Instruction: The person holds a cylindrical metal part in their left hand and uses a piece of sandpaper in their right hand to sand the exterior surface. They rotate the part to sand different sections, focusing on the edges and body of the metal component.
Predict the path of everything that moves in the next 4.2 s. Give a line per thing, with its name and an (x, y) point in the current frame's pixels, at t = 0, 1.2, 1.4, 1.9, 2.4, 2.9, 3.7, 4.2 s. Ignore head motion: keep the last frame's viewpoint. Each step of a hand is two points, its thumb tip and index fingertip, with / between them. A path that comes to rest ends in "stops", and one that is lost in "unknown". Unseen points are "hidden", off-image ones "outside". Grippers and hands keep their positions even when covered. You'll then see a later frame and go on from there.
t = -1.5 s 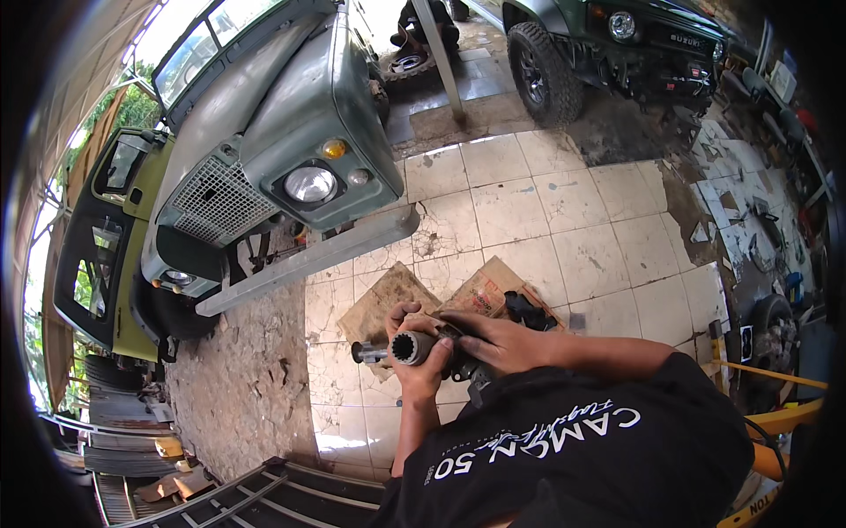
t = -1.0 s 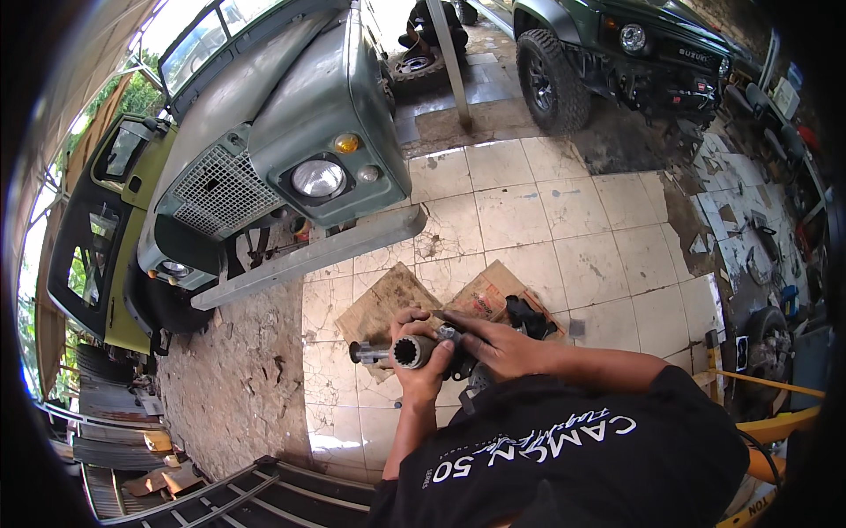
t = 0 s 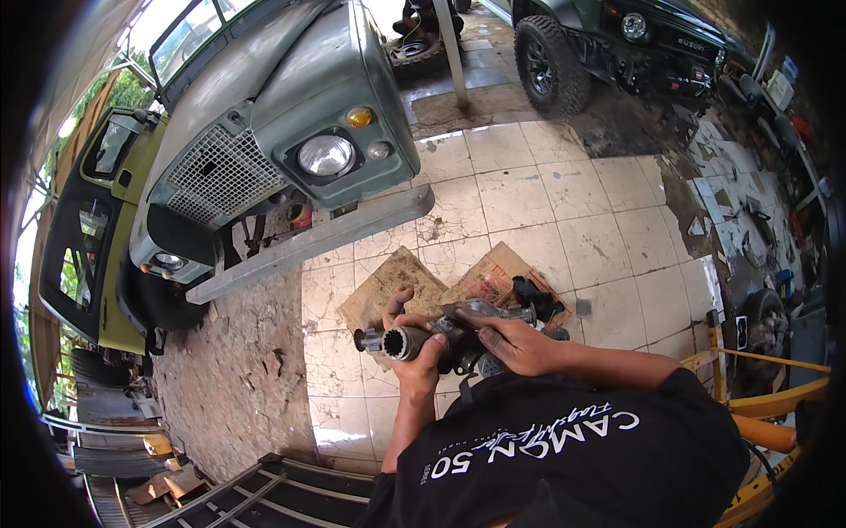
metal splined driveshaft yoke: (418, 345) (428, 338) (429, 338) (426, 345) (443, 341) (429, 336) (454, 344) (453, 332)
piece of sandpaper: (463, 312) (450, 303) (438, 300) (462, 316) (455, 298) (467, 315) (470, 304) (471, 300)
left hand: (444, 339)/(431, 328) (453, 334)/(439, 323) (458, 335)/(441, 324) (454, 344)/(439, 332) (470, 339)/(454, 323) (453, 342)/(444, 324) (480, 349)/(468, 333) (479, 335)/(467, 318)
right hand: (481, 333)/(458, 314) (468, 324)/(449, 302) (458, 316)/(440, 297) (480, 346)/(456, 311) (458, 308)/(439, 299) (483, 343)/(460, 319) (472, 332)/(454, 319) (482, 313)/(464, 307)

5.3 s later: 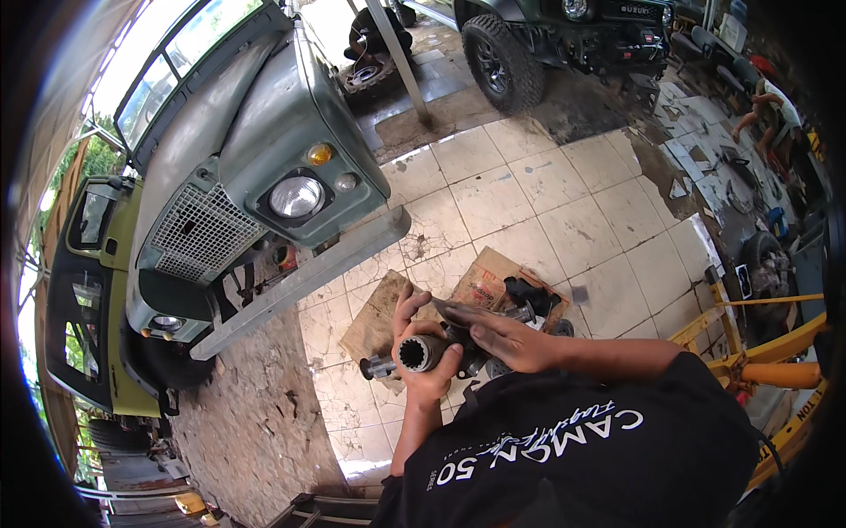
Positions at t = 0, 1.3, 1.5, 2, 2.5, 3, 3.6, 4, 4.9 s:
metal splined driveshaft yoke: (432, 352) (462, 352) (456, 353) (447, 340) (447, 332) (438, 339) (436, 335) (438, 323) (403, 348)
piece of sandpaper: (451, 312) (462, 313) (478, 314) (453, 283) (471, 301) (454, 298) (477, 302) (472, 278) (423, 307)
left hand: (459, 347)/(443, 334) (484, 359)/(475, 343) (480, 363)/(471, 347) (473, 338)/(456, 322) (471, 330)/(455, 316) (465, 339)/(449, 325) (456, 327)/(438, 313) (456, 301)/(437, 297) (374, 333)/(372, 324)
right hand: (477, 332)/(448, 313) (467, 324)/(454, 323) (481, 322)/(468, 322) (468, 306)/(445, 285) (486, 314)/(466, 298) (477, 305)/(452, 297) (489, 331)/(473, 300) (475, 312)/(462, 274) (451, 336)/(424, 303)

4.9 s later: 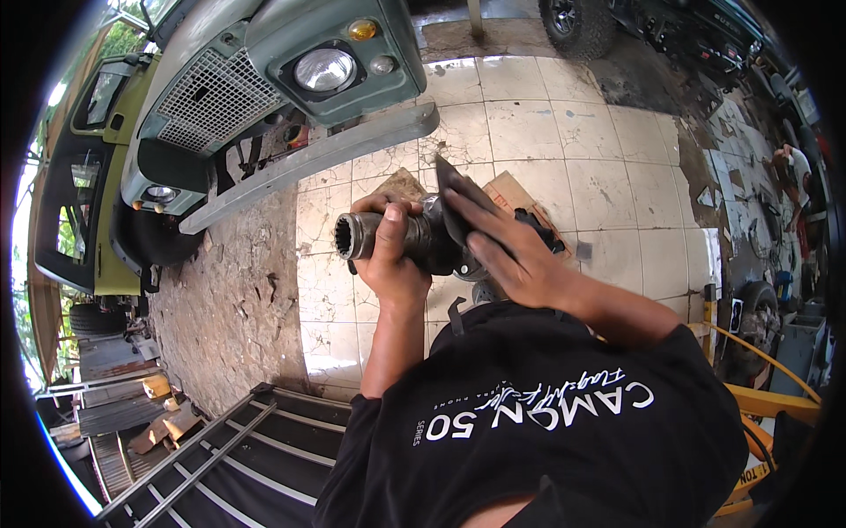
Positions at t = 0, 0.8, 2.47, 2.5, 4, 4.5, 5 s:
metal splined driveshaft yoke: (414, 238) (402, 269) (386, 265) (386, 267) (391, 272) (399, 269) (410, 278)
piece of sandpaper: (451, 195) (452, 236) (417, 230) (411, 225) (410, 232) (416, 235) (417, 230)
left hand: (386, 212)/(385, 202) (375, 266)/(375, 247) (345, 266)/(353, 255) (348, 266)/(357, 255) (429, 270)/(407, 257) (434, 268)/(414, 253) (442, 277)/(424, 260)
right hand: (474, 238)/(452, 192) (495, 269)/(458, 232) (451, 246)/(426, 223) (441, 250)/(416, 227) (428, 246)/(424, 235) (443, 252)/(417, 226) (429, 240)/(407, 218)

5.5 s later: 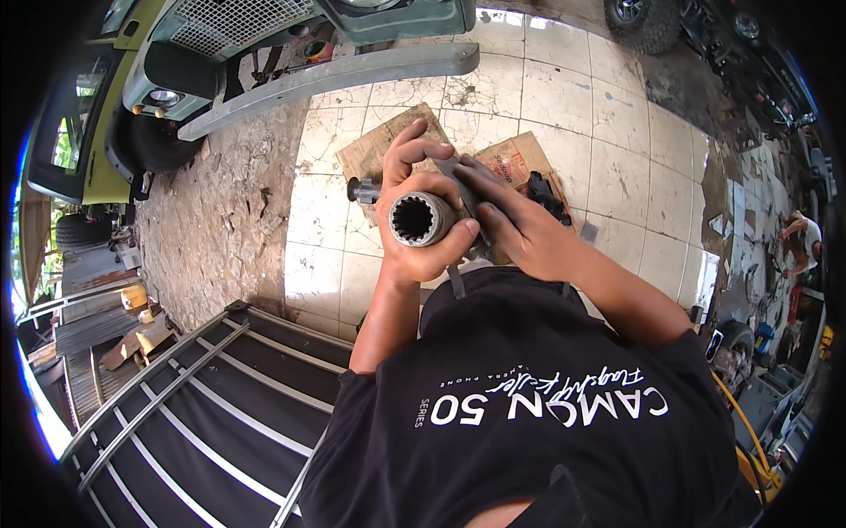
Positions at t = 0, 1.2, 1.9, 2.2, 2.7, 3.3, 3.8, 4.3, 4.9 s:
metal splined driveshaft yoke: (434, 216) (444, 236) (420, 228) (419, 220) (426, 209) (424, 200) (430, 191) (421, 186) (447, 193)
piece of sandpaper: (457, 180) (473, 202) (462, 199) (460, 195) (473, 166) (471, 167) (453, 160) (481, 158) (483, 151)
left hand: (470, 224)/(454, 203) (474, 248)/(461, 225) (452, 234)/(435, 212) (450, 227)/(433, 205) (460, 203)/(440, 190) (460, 187)/(439, 181) (462, 178)/(445, 174) (455, 172)/(438, 168) (484, 192)/(465, 178)
right hand: (484, 206)/(464, 165) (493, 220)/(477, 182) (486, 238)/(466, 186) (484, 243)/(463, 203) (473, 224)/(460, 182) (453, 266)/(462, 179) (482, 214)/(452, 163) (488, 219)/(465, 176) (493, 203)/(468, 162)

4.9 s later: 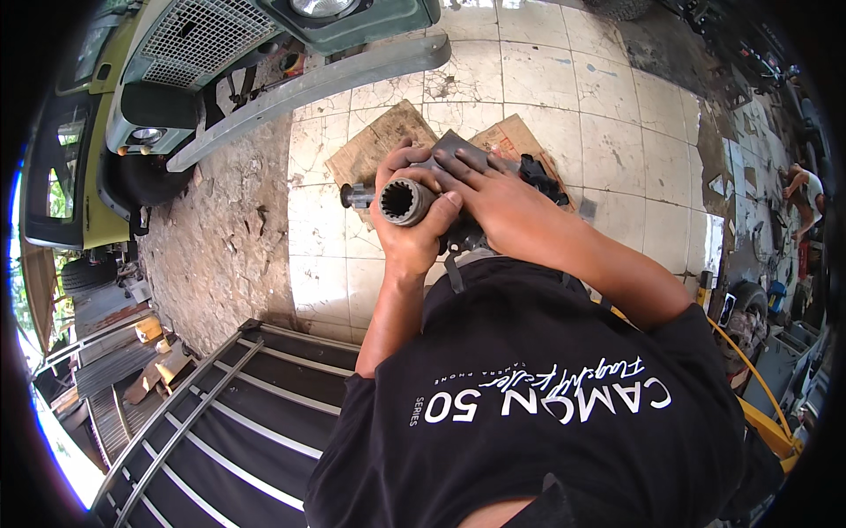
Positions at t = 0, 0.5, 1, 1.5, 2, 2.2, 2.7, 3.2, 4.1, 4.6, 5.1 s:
metal splined driveshaft yoke: (420, 205) (428, 215) (417, 213) (407, 213) (418, 212) (417, 216) (418, 225) (417, 220) (418, 227) stops
piece of sandpaper: (455, 153) (461, 175) (448, 153) (435, 165) (448, 170) (423, 163) (460, 181) (433, 158) (461, 170) (436, 157) (458, 172)
left hand: (458, 198)/(437, 186) (457, 227)/(442, 202) (450, 221)/(431, 195) (436, 221)/(418, 195) (449, 222)/(432, 196) (452, 224)/(432, 199) (447, 237)/(431, 210) (442, 238)/(423, 209) (443, 230)/(432, 213) (451, 239)/(421, 218) (443, 239)/(426, 218)
right hand: (472, 205)/(441, 167) (505, 228)/(462, 186) (481, 214)/(443, 173) (480, 218)/(438, 176) (499, 224)/(454, 178) (495, 217)/(437, 165) (522, 226)/(463, 179) (500, 209)/(442, 160) (490, 223)/(463, 179) (464, 200)/(437, 158) (485, 222)/(450, 181)

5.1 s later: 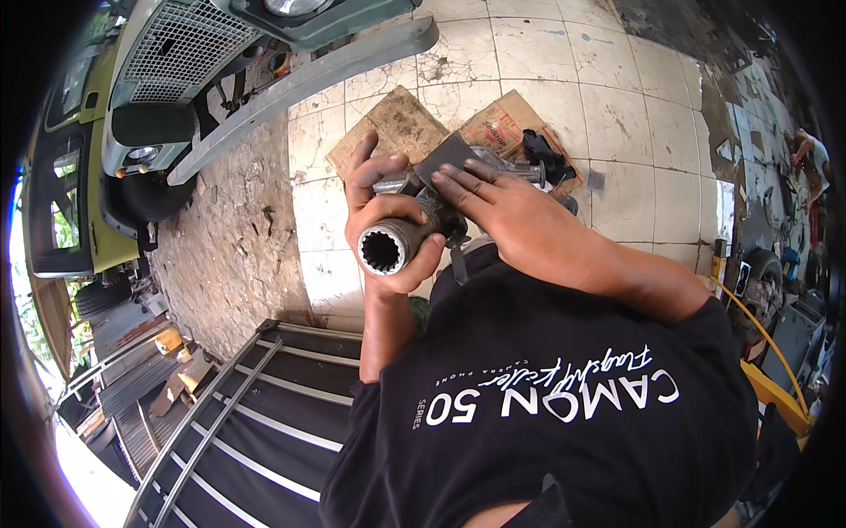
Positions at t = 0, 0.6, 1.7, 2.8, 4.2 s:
metal splined driveshaft yoke: (407, 230) (408, 229) (372, 245) (412, 241) (404, 232)
piece of sandpaper: (447, 161) (430, 160) (498, 155) (462, 130) (435, 127)
left hand: (438, 233)/(417, 214) (440, 234)/(423, 214) (355, 282)/(338, 266) (450, 240)/(431, 227) (433, 236)/(418, 219)
right hand: (482, 210)/(439, 172) (481, 215)/(431, 177) (538, 176)/(509, 135) (477, 196)/(440, 159) (448, 180)/(422, 154)

